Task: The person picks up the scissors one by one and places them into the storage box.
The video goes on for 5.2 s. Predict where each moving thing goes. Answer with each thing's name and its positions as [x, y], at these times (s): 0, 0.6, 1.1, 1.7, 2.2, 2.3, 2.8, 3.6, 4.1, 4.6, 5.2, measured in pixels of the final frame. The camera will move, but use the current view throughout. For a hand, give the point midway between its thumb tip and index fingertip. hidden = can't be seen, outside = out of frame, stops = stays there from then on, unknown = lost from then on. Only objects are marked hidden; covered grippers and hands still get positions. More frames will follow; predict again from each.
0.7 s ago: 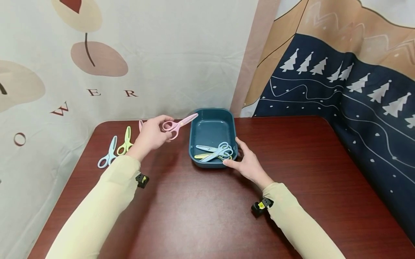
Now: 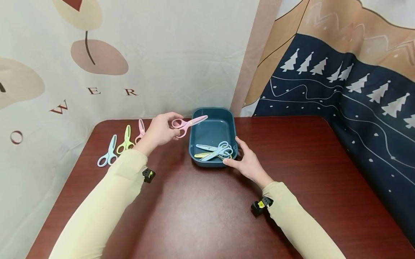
pink scissors: [187, 124] [197, 128] [203, 130] [208, 133] [211, 136] [211, 136] stops
left hand: [175, 125] [185, 128] [191, 130] [196, 133] [199, 137] [199, 137] [200, 137] [198, 133] [192, 128] [179, 124] [162, 126]

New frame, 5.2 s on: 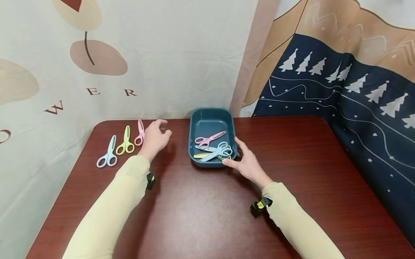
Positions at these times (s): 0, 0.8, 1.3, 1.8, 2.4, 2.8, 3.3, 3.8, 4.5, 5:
pink scissors: [141, 133] [141, 133] [141, 133] [142, 131] [143, 131] [143, 131] [146, 132] [150, 134] [154, 138] [157, 141]
left hand: [161, 126] [145, 128] [141, 131] [142, 133] [140, 139] [140, 139] [140, 138] [147, 140] [152, 146] [154, 148]

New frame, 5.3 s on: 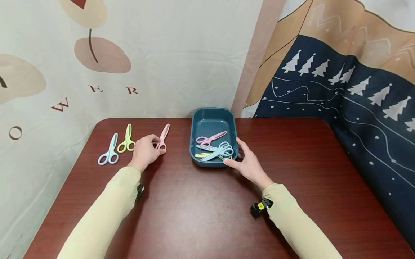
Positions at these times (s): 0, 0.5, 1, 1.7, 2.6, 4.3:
pink scissors: [161, 139] [163, 138] [164, 137] [164, 138] [165, 134] [181, 123]
left hand: [156, 146] [157, 145] [158, 143] [156, 139] [156, 133] [171, 124]

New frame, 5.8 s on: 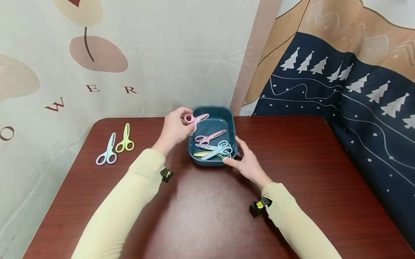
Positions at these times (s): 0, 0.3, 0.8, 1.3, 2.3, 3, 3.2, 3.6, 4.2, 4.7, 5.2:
pink scissors: [196, 120] [199, 121] [202, 122] [206, 125] [209, 130] [212, 134] [213, 135] stops
left hand: [188, 120] [191, 119] [195, 120] [200, 122] [202, 128] [204, 134] [205, 134] [204, 134] [200, 131] [191, 128] [178, 129]

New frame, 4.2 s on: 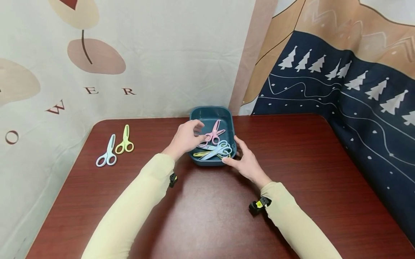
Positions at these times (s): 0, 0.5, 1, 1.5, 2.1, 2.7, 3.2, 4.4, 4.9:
left hand: [199, 132] [190, 129] [177, 130] [164, 131] [149, 134] [137, 137] [127, 139] [111, 144] [108, 148]

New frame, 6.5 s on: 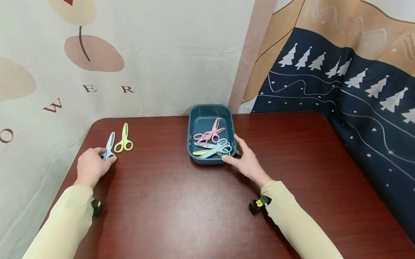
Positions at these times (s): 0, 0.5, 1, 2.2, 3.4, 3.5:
light blue scissors: [108, 149] [105, 149] [104, 148] [108, 145] [110, 142] [111, 141]
left hand: [102, 155] [103, 154] [102, 154] [105, 154] [100, 145] [101, 144]

